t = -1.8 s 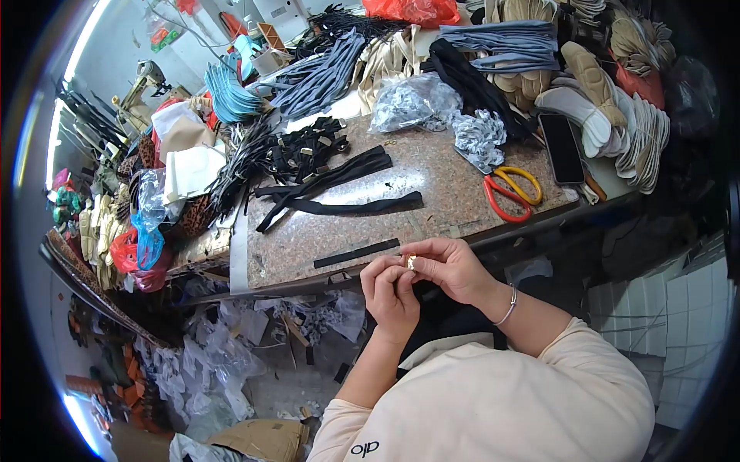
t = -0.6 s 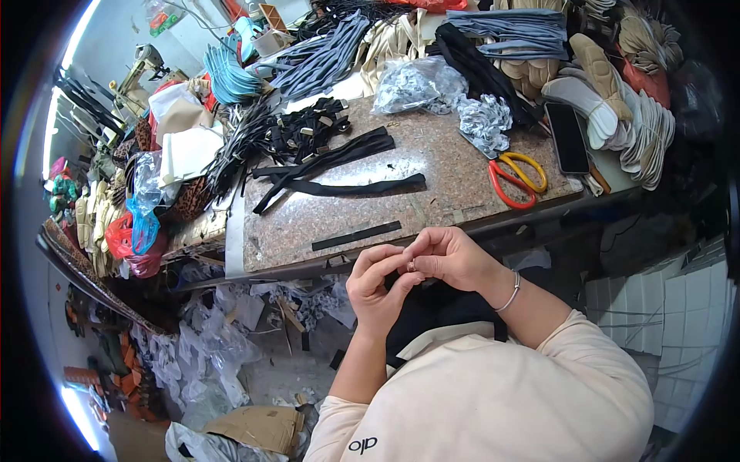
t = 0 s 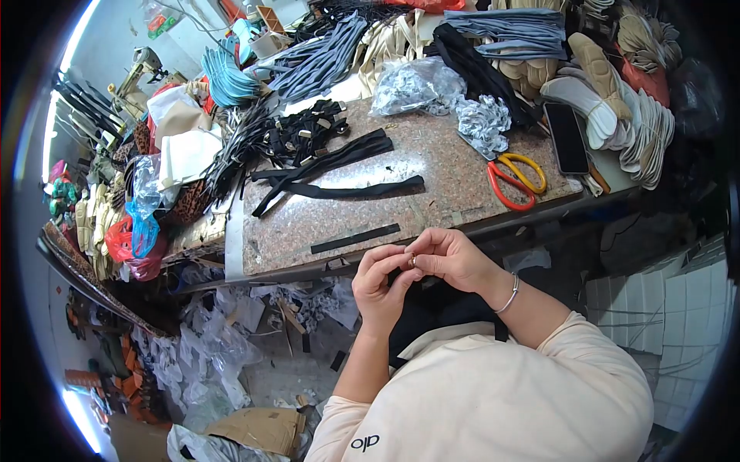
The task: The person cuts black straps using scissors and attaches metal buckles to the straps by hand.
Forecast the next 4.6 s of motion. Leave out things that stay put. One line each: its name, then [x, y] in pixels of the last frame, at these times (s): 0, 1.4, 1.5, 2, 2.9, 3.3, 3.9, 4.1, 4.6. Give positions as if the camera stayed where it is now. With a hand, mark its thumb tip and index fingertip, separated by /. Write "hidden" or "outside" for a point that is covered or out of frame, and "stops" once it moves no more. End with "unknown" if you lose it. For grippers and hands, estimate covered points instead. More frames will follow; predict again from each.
red and yellow handled scissors: [503, 173] [495, 168] [495, 168] [454, 275] [444, 284] [446, 285] [510, 179] [514, 171] [516, 175]
long black strap: [347, 192] [352, 240] [345, 242] [355, 255] [350, 265] [347, 273] [342, 288] [280, 350] [391, 284]
small gold metal buckle: [412, 261] [450, 176] stops
left hand: [418, 271]/[409, 256] [363, 243]/[377, 240] [358, 246]/[372, 245] [389, 250]/[399, 256] [395, 258]/[404, 262] unknown
right hand: [418, 263]/[410, 254] [502, 180]/[504, 162] [517, 185]/[517, 166] [459, 319]/[444, 264] [449, 327]/[431, 275] [450, 327]/[432, 275] [520, 203]/[514, 167] [524, 181]/[521, 155] [456, 175]/[455, 169]

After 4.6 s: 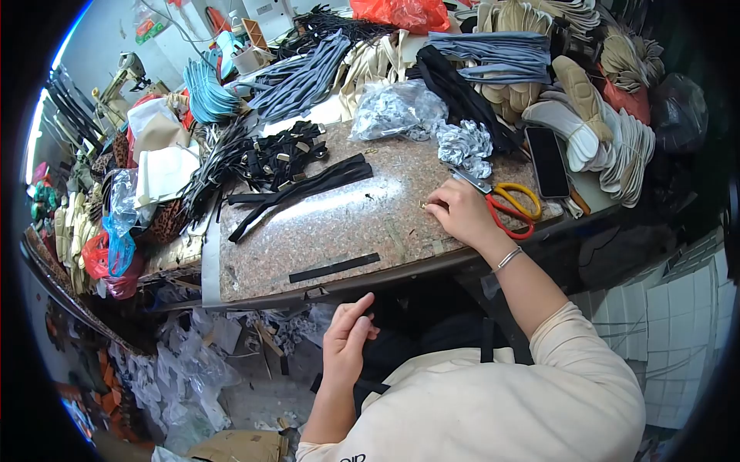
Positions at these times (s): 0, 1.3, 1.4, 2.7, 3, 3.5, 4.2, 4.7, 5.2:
long black strap: [372, 316] [367, 323] [369, 317] [381, 296] [380, 306] [386, 309] [382, 295] [385, 303] [384, 308]
small gold metal buckle: [425, 206] [390, 274] [386, 282] [388, 295] [390, 298] [390, 302] [387, 291] [398, 286] [396, 287]
left hand: [366, 321]/[368, 299] [370, 302]/[381, 296] [373, 301]/[385, 297] [381, 304]/[388, 304] [384, 307]/[387, 297] [386, 315]/[383, 302] [383, 308]/[386, 307] [393, 306]/[391, 295] [390, 319]/[383, 295]
right hand: [436, 205]/[435, 198] [394, 278]/[389, 275] [391, 281]/[382, 279] [392, 298]/[389, 298] [393, 303]/[392, 301] [397, 310]/[396, 308] [397, 297]/[393, 290] [402, 294]/[393, 287] [401, 292]/[393, 287]

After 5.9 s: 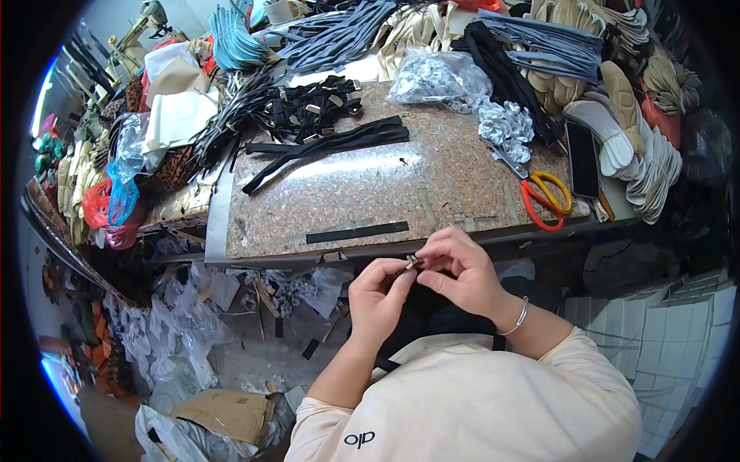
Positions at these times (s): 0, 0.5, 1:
long black strap: [407, 281] [409, 280] [396, 269]
left hand: [409, 279]/[409, 268] [397, 273]/[400, 263] [389, 272]/[396, 261]
right hand: [425, 266]/[421, 257] [427, 285]/[424, 279] [419, 257]/[413, 251]

